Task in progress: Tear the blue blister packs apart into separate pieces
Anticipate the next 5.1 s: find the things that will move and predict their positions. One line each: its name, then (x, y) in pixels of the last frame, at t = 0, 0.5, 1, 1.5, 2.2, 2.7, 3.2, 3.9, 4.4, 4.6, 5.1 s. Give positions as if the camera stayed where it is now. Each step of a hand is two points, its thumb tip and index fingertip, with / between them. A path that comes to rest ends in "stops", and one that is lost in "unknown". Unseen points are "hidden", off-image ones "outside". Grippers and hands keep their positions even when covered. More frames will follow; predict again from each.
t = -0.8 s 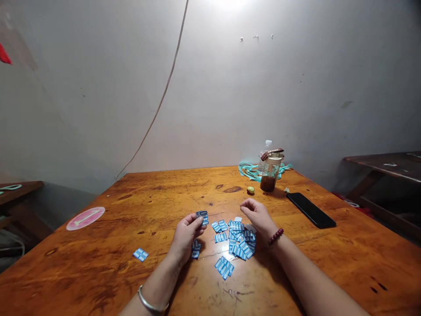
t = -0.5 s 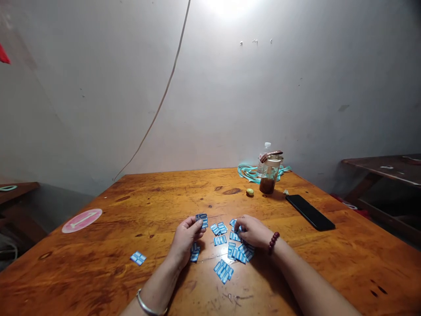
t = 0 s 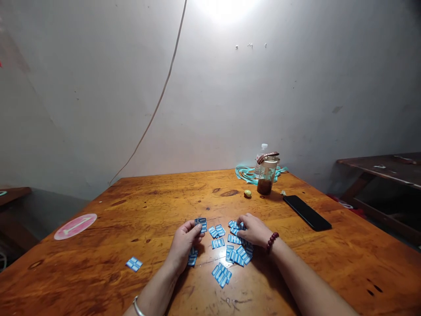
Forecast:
small stack of blue blister packs: (201, 226) (201, 226) (202, 226) (202, 226) (197, 222) (199, 224) (200, 224) (200, 225) (199, 223) (198, 223) (187, 218)
blue blister pack strip: (222, 275) (222, 275) (222, 275) (222, 275) (222, 275) (222, 275) (222, 275) (222, 275) (222, 275) (214, 273) (213, 260)
left hand: (202, 225)/(202, 225) (202, 225)/(202, 226) (203, 226)/(202, 226) (203, 226)/(202, 226) (199, 222)/(197, 223) (200, 223)/(198, 225) (201, 224)/(200, 226) (202, 224)/(201, 225) (200, 223)/(199, 224) (200, 223)/(199, 224) (189, 217)/(188, 217)
right hand: (241, 233)/(238, 226) (241, 228)/(239, 227) (239, 227)/(241, 230) (240, 224)/(242, 226) (237, 221)/(239, 227) (227, 232)/(221, 231) (227, 233)/(218, 235) (228, 229)/(226, 231) (229, 246)/(227, 246) (220, 264)/(217, 260) (242, 251)/(238, 249)

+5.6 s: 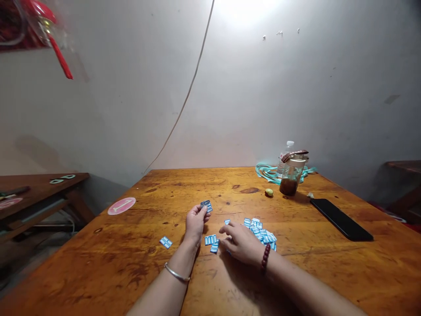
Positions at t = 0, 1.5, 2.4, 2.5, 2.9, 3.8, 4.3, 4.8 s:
small stack of blue blister packs: (207, 208) (231, 221) (232, 223) (232, 223) (230, 223) (232, 230) (231, 230) (234, 224)
left hand: (208, 206)/(207, 206) (231, 221)/(232, 222) (229, 220)/(233, 224) (228, 220)/(232, 223) (227, 222)/(228, 223) (230, 225)/(233, 227) (230, 222)/(234, 226) (232, 222)/(236, 226)
right hand: (223, 239)/(220, 234) (235, 221)/(236, 222) (235, 223)/(236, 224) (234, 223)/(235, 224) (234, 223)/(228, 215) (235, 228)/(236, 230) (234, 227)/(234, 230) (236, 222)/(236, 224)

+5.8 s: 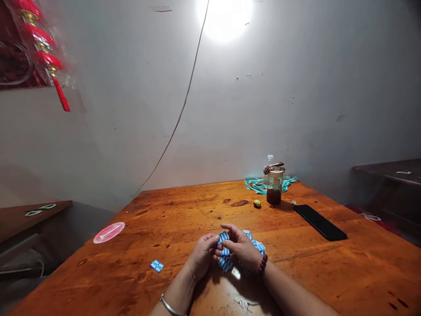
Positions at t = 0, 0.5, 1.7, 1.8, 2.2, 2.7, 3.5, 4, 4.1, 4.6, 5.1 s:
small stack of blue blister packs: (224, 239) (224, 238) (225, 235) (226, 235) (225, 236) (225, 236) (218, 234) (203, 239) stops
left hand: (220, 236)/(222, 242) (221, 235)/(221, 241) (225, 236)/(225, 240) (225, 236)/(225, 241) (224, 237)/(225, 242) (224, 237)/(225, 242) (195, 221)/(196, 221) (191, 221)/(191, 221) (191, 222)/(192, 222) (198, 224)/(199, 225) (198, 230)/(199, 229)
right hand: (223, 241)/(221, 228) (224, 237)/(223, 229) (228, 231)/(228, 234) (227, 231)/(228, 235) (226, 233)/(228, 237) (227, 233)/(229, 238) (220, 230)/(220, 232) (208, 232)/(206, 234) (208, 232)/(206, 233) (218, 232)/(217, 232) (237, 236)/(234, 239)

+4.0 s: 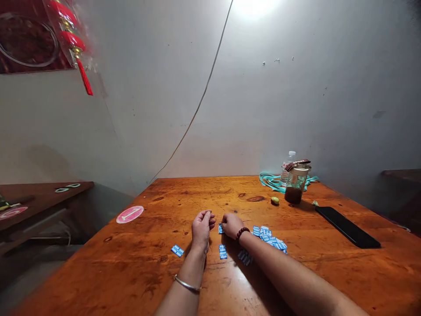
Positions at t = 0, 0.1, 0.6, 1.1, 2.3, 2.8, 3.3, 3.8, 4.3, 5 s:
loose pile of blue blister packs: (271, 242) (271, 242) (271, 242) (271, 242) (271, 242) (271, 242) (271, 242) (271, 242) (271, 242) (281, 265)
left hand: (211, 211)/(211, 211) (212, 212)/(211, 212) (219, 215)/(219, 216) (217, 221)/(218, 219) (223, 234)/(224, 224) (219, 229)/(218, 228) (219, 231)/(219, 230) (216, 227)/(218, 227) (223, 243)/(223, 242) (268, 260)/(273, 256)
right hand: (226, 223)/(223, 225) (225, 223)/(223, 224) (238, 225)/(236, 225) (260, 231)/(255, 233) (260, 228)/(256, 234) (255, 232)/(248, 230) (231, 232)/(227, 232) (233, 233)/(227, 228) (277, 227)/(272, 224) (272, 230)/(267, 227)

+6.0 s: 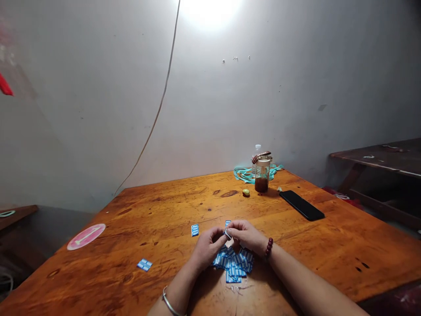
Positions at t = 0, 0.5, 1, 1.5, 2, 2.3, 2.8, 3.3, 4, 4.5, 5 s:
blue blister pack piece: (228, 234) (226, 231) (224, 228) (218, 226) (218, 225) (219, 227) (219, 227) (219, 226) (223, 231) (216, 226) (217, 226)
white-backed blister pack piece: hidden hidden hidden (246, 244) (246, 244) (246, 244) (246, 240) (236, 226) (225, 229) (236, 223) (235, 226)
left hand: (227, 236)/(229, 237) (221, 231)/(220, 238) (219, 231)/(219, 236) (215, 229)/(215, 233) (216, 229)/(215, 233) (217, 230)/(216, 233) (217, 231)/(215, 233) (220, 230)/(220, 230) (223, 229)/(225, 236) (218, 227)/(218, 230) (218, 227)/(217, 230)
right hand: (228, 231)/(228, 235) (225, 235)/(229, 237) (229, 225)/(232, 232) (238, 215)/(237, 221) (251, 248)/(247, 244) (252, 245)/(246, 237) (249, 242)/(248, 241) (235, 225)/(233, 227) (230, 229)/(226, 234) (238, 222)/(237, 223) (237, 224)/(237, 225)

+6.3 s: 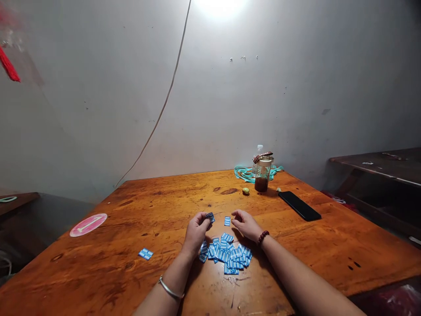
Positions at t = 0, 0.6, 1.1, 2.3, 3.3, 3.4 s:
blue blister pack piece: (209, 217) (210, 218) (220, 222) stops
left hand: (212, 218)/(213, 218) (213, 218)/(212, 220) (222, 223)/(222, 228) (219, 221)/(218, 230) stops
right hand: (233, 219)/(231, 216) (230, 232)/(228, 234) (224, 223)/(227, 226) (230, 234)/(230, 234) (240, 214)/(239, 216) (243, 216)/(242, 217)

